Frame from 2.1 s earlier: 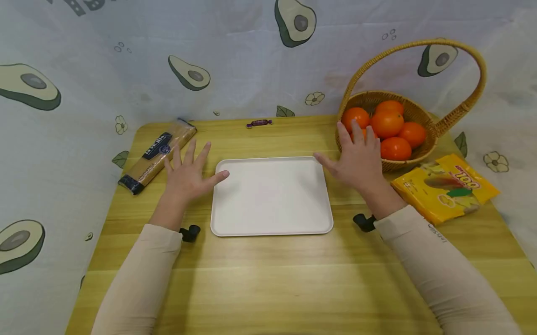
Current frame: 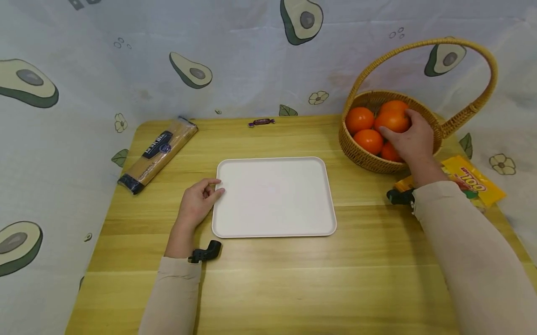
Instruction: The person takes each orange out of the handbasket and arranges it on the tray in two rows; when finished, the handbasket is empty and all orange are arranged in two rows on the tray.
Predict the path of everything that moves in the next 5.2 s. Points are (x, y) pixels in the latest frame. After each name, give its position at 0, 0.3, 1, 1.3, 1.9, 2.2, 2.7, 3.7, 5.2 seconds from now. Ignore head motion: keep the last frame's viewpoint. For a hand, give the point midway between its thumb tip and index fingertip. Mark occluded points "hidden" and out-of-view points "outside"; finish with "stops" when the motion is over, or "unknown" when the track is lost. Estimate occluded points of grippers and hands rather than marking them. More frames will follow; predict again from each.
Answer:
orange: (391, 123) (391, 123) (389, 115) (374, 113) (311, 142) (287, 159) (251, 172) (225, 162) (227, 165)

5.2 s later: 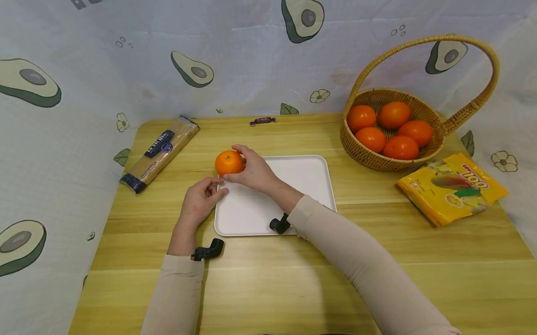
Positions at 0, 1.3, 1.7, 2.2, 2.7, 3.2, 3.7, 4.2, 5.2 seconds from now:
orange: (370, 140) (370, 140) (370, 140) (370, 140) (370, 137) (370, 137) (375, 131) (384, 126) (338, 154)
right hand: (237, 161) (367, 136) (385, 128) (377, 130) (377, 136) (376, 137) (383, 129) (391, 121) (344, 154)

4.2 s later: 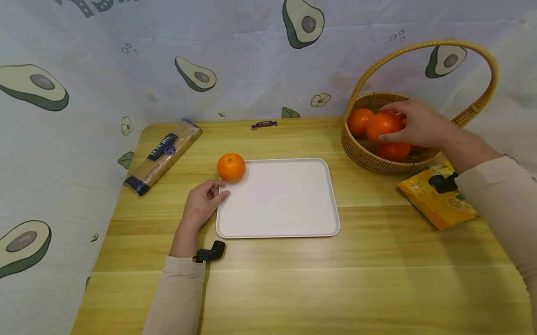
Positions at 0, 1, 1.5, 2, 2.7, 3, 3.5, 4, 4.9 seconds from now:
orange: (383, 128) (339, 156) (305, 171) (281, 166) (275, 163) stops
right hand: (392, 124) (344, 157) (313, 170) (291, 166) (286, 164) (287, 166) (288, 167) (288, 165) (316, 148)

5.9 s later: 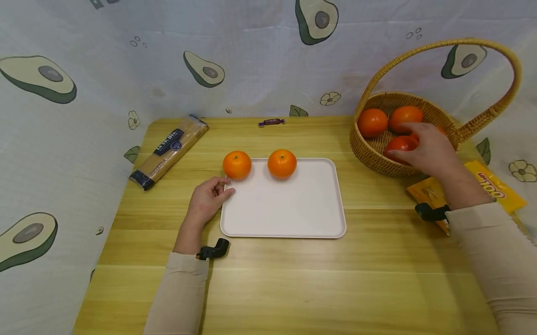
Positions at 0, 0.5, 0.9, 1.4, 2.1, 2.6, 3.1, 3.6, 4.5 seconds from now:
orange: (402, 149) (401, 148) (400, 148) (399, 148) (400, 147) (411, 136) (416, 127) (397, 140) (329, 163)
right hand: (407, 137) (403, 144) (403, 145) (404, 146) (404, 145) (418, 129) (425, 122) (400, 138) (335, 158)

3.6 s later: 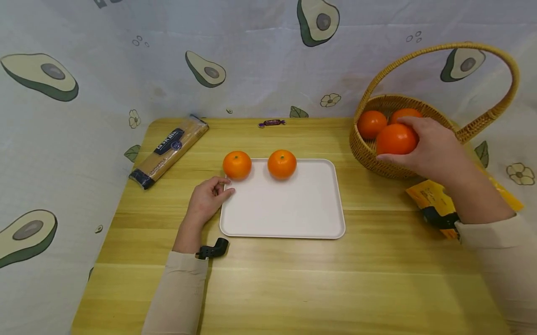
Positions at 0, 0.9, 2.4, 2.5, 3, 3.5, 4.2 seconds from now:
orange: (397, 141) (329, 164) stops
right hand: (399, 139) (335, 159) (335, 164) (335, 164) (337, 164) (363, 150) (427, 137)

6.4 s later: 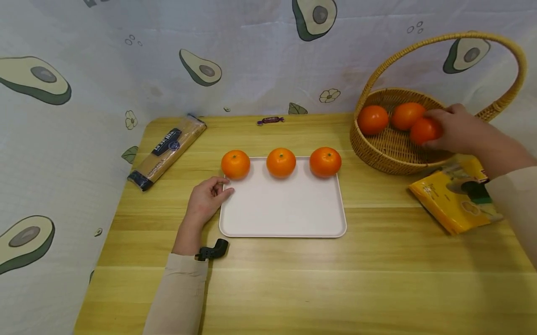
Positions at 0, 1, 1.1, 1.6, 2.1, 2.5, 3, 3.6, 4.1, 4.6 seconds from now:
orange: (427, 131) (414, 122) (409, 124) (376, 145) (335, 180) (296, 205) (259, 211) (235, 214) (232, 219) (229, 219)
right hand: (439, 129) (424, 122) (419, 125) (386, 145) (340, 182) (300, 208) (259, 214) (236, 216) (234, 222) (234, 221)

